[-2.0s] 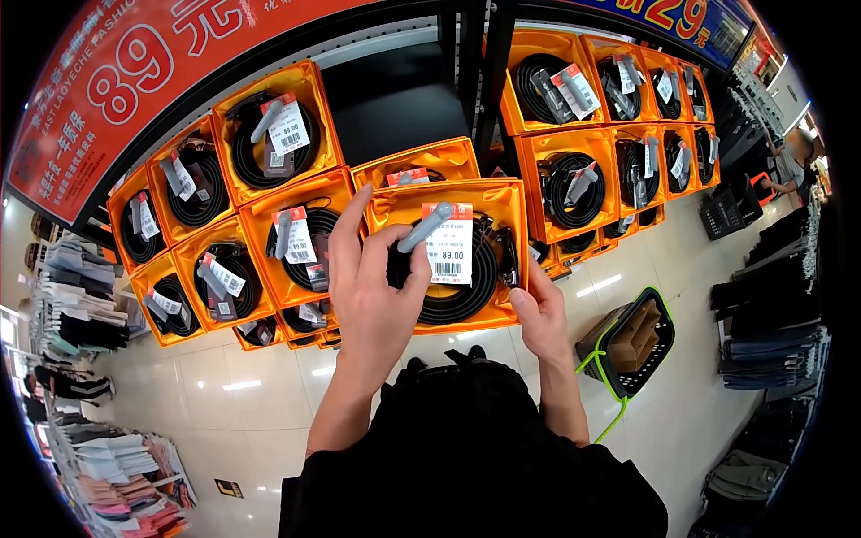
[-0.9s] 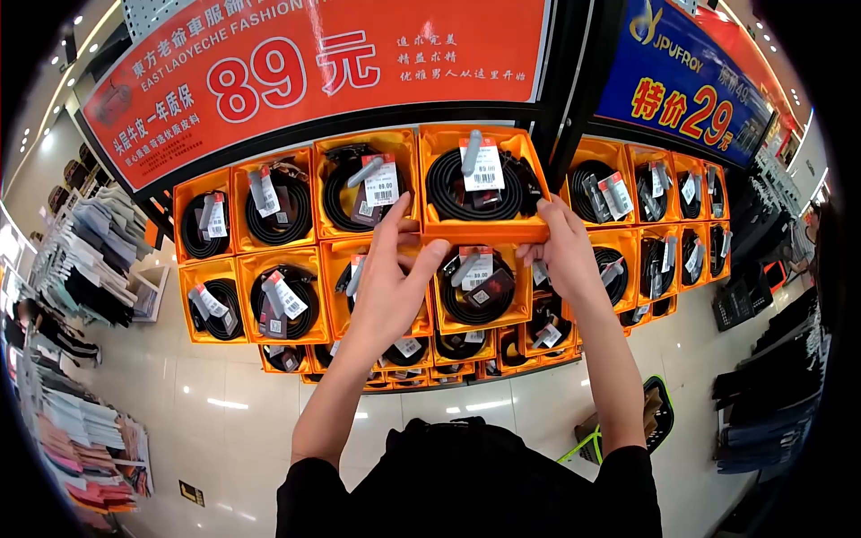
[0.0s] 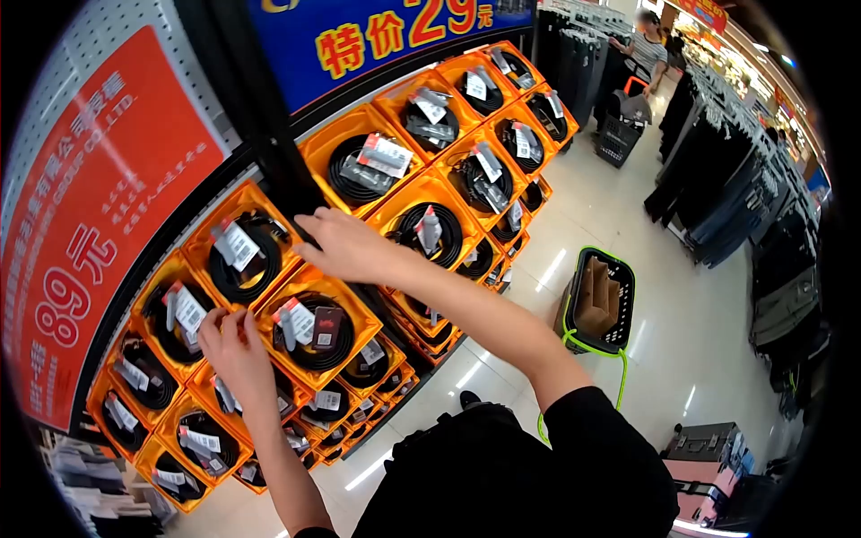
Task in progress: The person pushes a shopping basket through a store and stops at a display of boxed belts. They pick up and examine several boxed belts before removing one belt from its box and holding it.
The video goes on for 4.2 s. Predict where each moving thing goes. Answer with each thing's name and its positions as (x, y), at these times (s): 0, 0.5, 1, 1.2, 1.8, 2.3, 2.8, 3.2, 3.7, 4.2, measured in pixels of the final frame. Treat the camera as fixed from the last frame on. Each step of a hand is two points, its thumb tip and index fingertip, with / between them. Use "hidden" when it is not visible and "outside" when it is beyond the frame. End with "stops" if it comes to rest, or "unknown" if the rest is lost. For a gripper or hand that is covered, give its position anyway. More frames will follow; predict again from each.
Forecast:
orange box with black belt, 29-yuan tag: (511, 67) (511, 67) (511, 67) (511, 67) (511, 67) (511, 67) (510, 69) (517, 63) (572, 88) (560, 242)
left hand: (247, 318)/(241, 318) (253, 309)/(247, 314) (268, 315)/(250, 308) (285, 333)/(255, 315) (399, 387)/(387, 371) (432, 285)/(396, 280) (410, 278)/(381, 291) (417, 273)/(388, 291) (538, 196)/(518, 179) (559, 279)/(508, 264)
right hand: (298, 248)/(306, 220) (507, 324)/(494, 321) (519, 321)/(512, 324) (531, 343)/(525, 349) (548, 351)/(542, 355) (594, 127)/(585, 129) (539, 73)/(538, 81) (543, 59)/(546, 70) (596, 89)/(602, 99) (593, 228)/(599, 232)

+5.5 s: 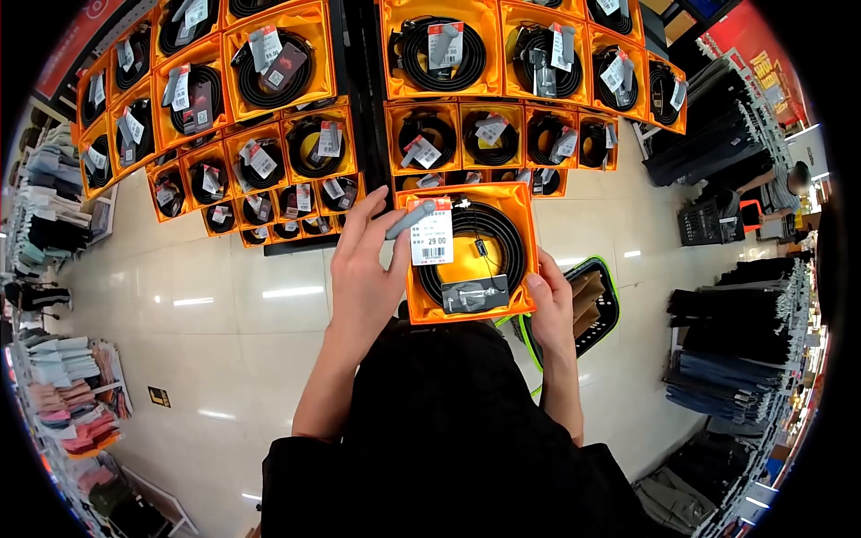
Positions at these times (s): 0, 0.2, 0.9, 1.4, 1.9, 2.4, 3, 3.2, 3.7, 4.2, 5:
orange box with black belt, 29-yuan tag: (468, 253) (467, 251) (467, 241) (518, 219) (505, 203) (544, 189) (622, 106) (641, 98) (633, 89) (644, 100) (678, 86)
left hand: (403, 233)/(401, 213) (423, 241)/(414, 220) (430, 264)/(403, 219) (434, 227)/(436, 201) (451, 177)/(405, 96) (490, 200)/(444, 132) (631, 104)/(603, 69) (651, 103)/(632, 67) (629, 82)/(601, 48) (636, 88)/(611, 54) (662, 69)/(644, 53)
right hand: (529, 276)/(527, 242) (529, 275)/(525, 242) (531, 258)/(514, 233) (587, 244)/(558, 229) (576, 234)/(573, 183) (601, 231)/(604, 187) (697, 157)/(706, 134) (685, 124)/(693, 110) (693, 109)/(691, 98) (695, 96)/(684, 80) (716, 117)/(705, 103)

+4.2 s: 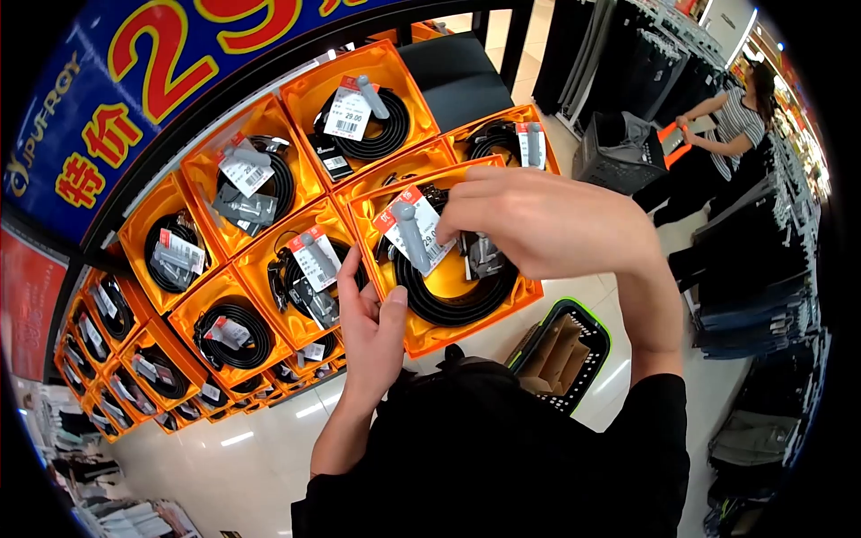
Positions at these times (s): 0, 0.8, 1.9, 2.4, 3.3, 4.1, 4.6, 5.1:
orange box with black belt, 29-yuan tag: (445, 256) (493, 193) (483, 66) (470, 67) stops
black wheeled shopping basket with green handle: (558, 359) (558, 359) (558, 359) (558, 359) (558, 359) (558, 359) (558, 359) (550, 431)
left hand: (398, 290)/(359, 245) (430, 222)/(410, 191) (479, 163)/(444, 93) (482, 157)/(458, 104) (409, 353)/(407, 367) (365, 451)/(366, 452) (329, 479)/(329, 477) (355, 508)/(356, 499)
right hand: (499, 237)/(461, 234) (577, 199)/(560, 168) (545, 60)/(524, 52) (526, 64)/(527, 71) (612, 243)/(601, 266) (434, 534)/(429, 534) (454, 512)/(460, 504) (427, 512)/(435, 511)

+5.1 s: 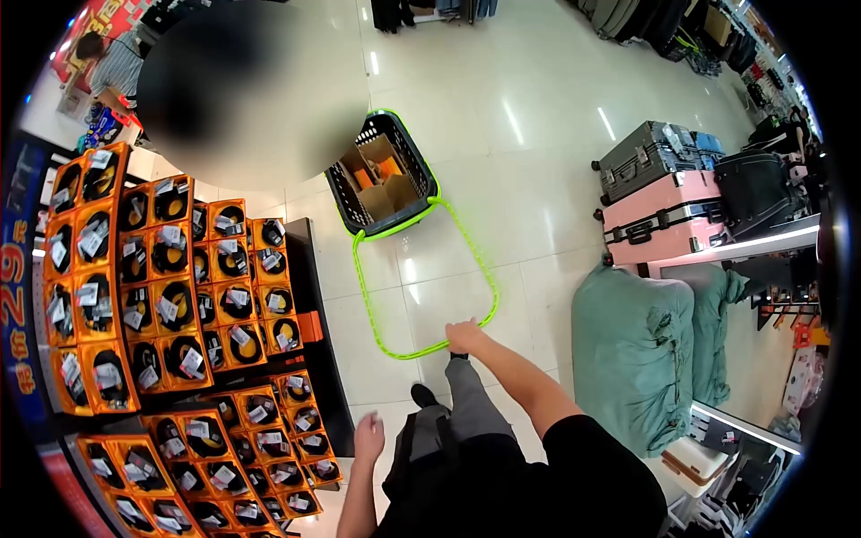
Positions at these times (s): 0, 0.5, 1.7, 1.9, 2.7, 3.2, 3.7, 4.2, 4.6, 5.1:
black wheeled shopping basket with green handle: (379, 174) (345, 304) (363, 189) (329, 163) (250, 111) (220, 102) (173, 127) (150, 142) (136, 157) (122, 192)
left hand: (380, 421)/(374, 414) (376, 437)/(353, 429) (499, 299)/(469, 317) (459, 250)/(435, 276) (359, 90)/(358, 119) (305, 59)/(308, 84) (221, 89)/(225, 112) (187, 111)/(191, 130) (169, 124)/(174, 138) (144, 136)/(152, 144)
right hand: (450, 345)/(456, 335) (392, 437)/(414, 420) (510, 288)/(517, 260) (470, 238)/(476, 214) (366, 80)/(363, 74) (309, 54)/(307, 52) (235, 87)/(239, 82) (194, 106)/(200, 101) (170, 118)/(175, 115) (146, 134)/(145, 132)

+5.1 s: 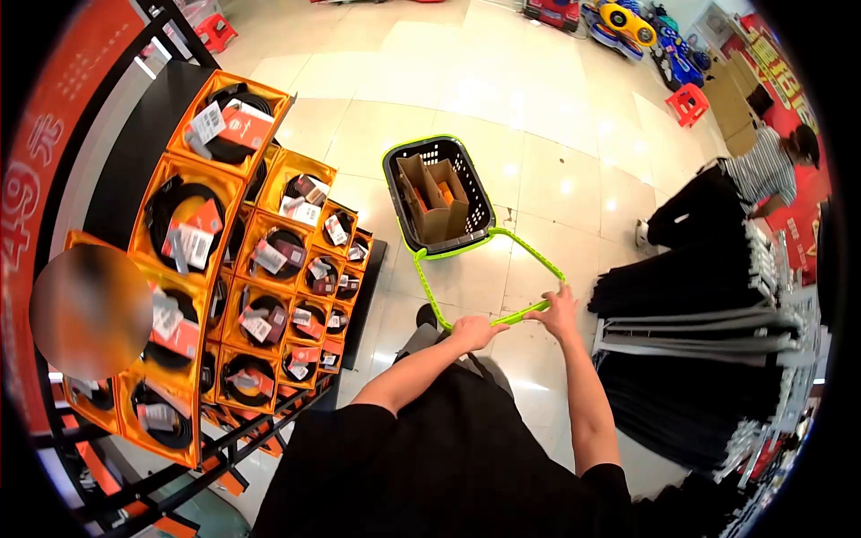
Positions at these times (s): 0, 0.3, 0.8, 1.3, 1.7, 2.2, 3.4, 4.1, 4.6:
black wheeled shopping basket with green handle: (437, 195) (432, 169) (402, 138) (352, 110) (318, 106) (282, 118) (218, 156) (188, 190) (177, 220)
left hand: (509, 326)/(482, 331) (530, 254)/(506, 267) (533, 164)/(524, 180) (462, 78)/(461, 96) (394, 44)/(390, 64) (335, 57)/(333, 75) (234, 96)/(239, 108) (190, 128)/(197, 137) (168, 156)/(174, 160)
right hand: (526, 316)/(545, 298) (545, 246)/(555, 227) (543, 142)/(544, 130) (466, 64)/(465, 57) (402, 48)/(405, 44) (335, 50)/(340, 49) (233, 90)/(234, 88) (190, 125)/(190, 126) (166, 156)/(166, 157)

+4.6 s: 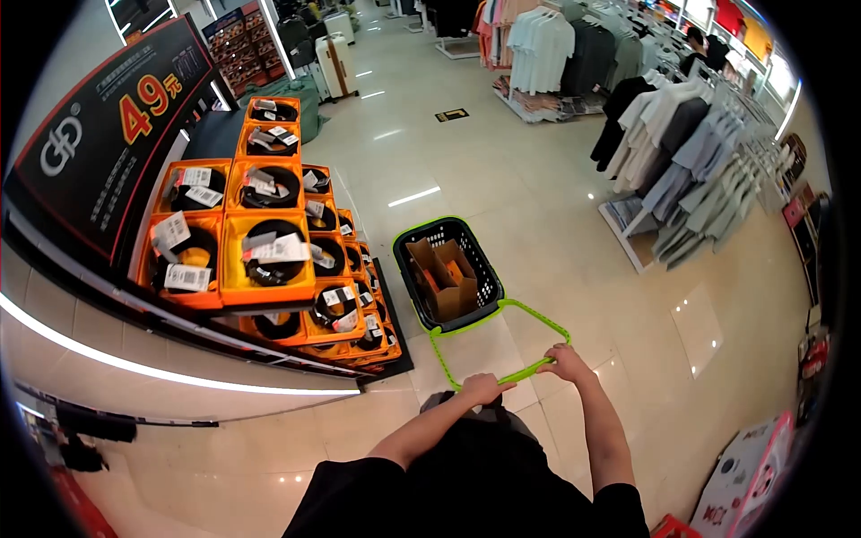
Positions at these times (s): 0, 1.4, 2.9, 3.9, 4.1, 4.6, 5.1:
black wheeled shopping basket with green handle: (448, 273) (397, 175) (386, 154) stops
orange box with black belt, 49-yuan tag: (273, 112) (273, 112) (273, 112) (287, 114) (288, 117) (300, 87) (372, 103)
left hand: (515, 385)/(489, 391) (421, 178)/(408, 185) (421, 276)/(423, 281) (327, 110)/(322, 112) (335, 117)/(333, 118) (336, 119)/(329, 121) (366, 109)/(354, 118)
right hand: (538, 372)/(548, 360) (438, 178)/(449, 181) (426, 173)/(431, 180) (294, 100)/(302, 102) (293, 102)/(299, 104) (312, 73)/(319, 76) (391, 91)/(394, 93)

